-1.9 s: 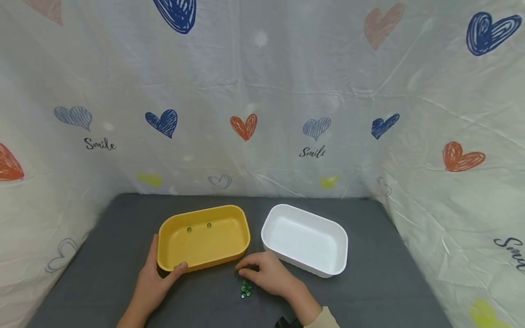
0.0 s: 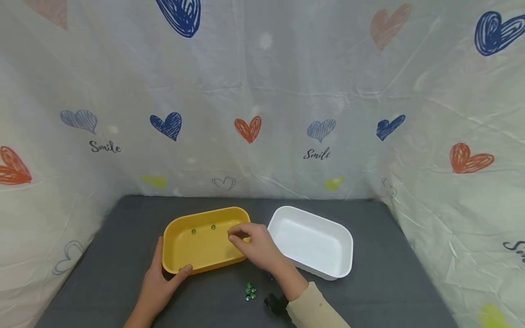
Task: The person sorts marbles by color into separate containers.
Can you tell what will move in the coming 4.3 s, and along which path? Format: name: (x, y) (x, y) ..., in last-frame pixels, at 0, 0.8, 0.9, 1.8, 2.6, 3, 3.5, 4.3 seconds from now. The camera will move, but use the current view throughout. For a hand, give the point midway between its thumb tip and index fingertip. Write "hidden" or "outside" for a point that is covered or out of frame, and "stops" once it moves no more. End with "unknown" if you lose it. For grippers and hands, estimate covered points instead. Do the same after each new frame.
green glass marble: (229, 235) (219, 235) (180, 267) stops
right hand: (226, 237) (216, 236) (216, 236) (221, 241) (235, 265) (243, 269) (246, 275) (244, 285)

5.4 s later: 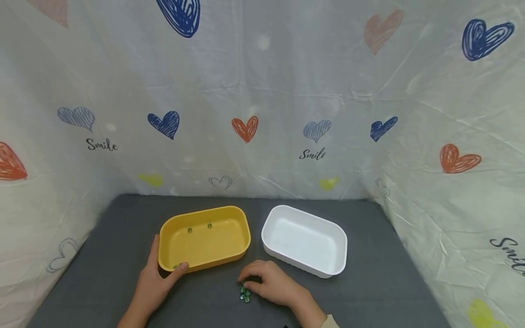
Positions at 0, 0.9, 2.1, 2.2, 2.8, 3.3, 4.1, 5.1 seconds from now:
green glass marble: (242, 283) (240, 278) (233, 249) (231, 246) (219, 240) hidden hidden hidden
right hand: (239, 285) (237, 279) (229, 253) (228, 250) (217, 241) (221, 239) (223, 242) (229, 266)

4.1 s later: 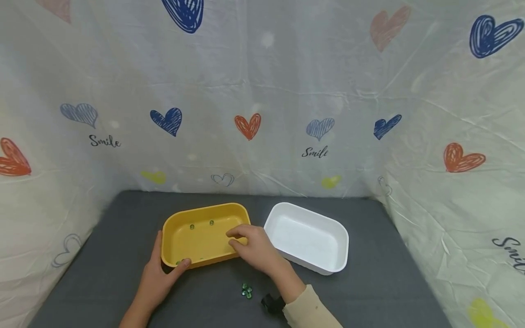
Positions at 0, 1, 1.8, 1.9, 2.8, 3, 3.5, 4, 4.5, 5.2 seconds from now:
right hand: (226, 239) (231, 263) (237, 282) stops

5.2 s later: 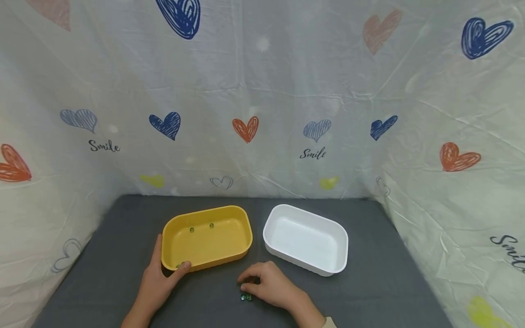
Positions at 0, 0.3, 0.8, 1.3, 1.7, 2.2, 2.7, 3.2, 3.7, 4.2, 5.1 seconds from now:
green glass marble: (240, 284) (242, 279) (246, 261) (238, 243) (229, 237) (212, 257) (212, 257) hidden hidden hidden hidden
right hand: (237, 286) (238, 281) (241, 264) (231, 246) (224, 239) (224, 238) (222, 239) (223, 247) (229, 263) (241, 277) (246, 292)

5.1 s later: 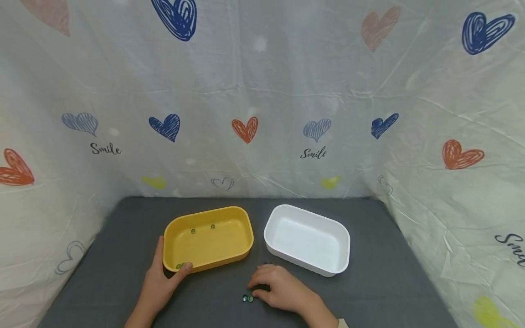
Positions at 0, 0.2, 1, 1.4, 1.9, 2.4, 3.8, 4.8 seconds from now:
green glass marble: (251, 291) (251, 291) (252, 289) (248, 281) (244, 269) (237, 250) (191, 261) (191, 261)
right hand: (248, 293) (249, 294) (249, 291) (246, 283) (245, 271) (237, 252) (222, 238) (230, 268)

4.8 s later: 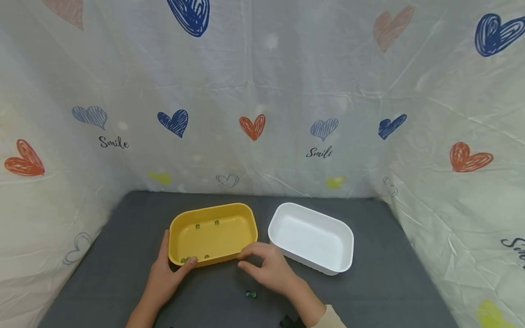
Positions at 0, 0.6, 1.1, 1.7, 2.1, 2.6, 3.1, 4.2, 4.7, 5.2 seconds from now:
green glass marble: (249, 293) (249, 293) (249, 293) (248, 294) (247, 292) (246, 287) (245, 278) (240, 234) (236, 227) (237, 248)
right hand: (235, 264) (238, 285) (240, 296) (242, 298) (241, 296) (241, 290) (241, 280) (236, 237) (232, 229) (233, 226)

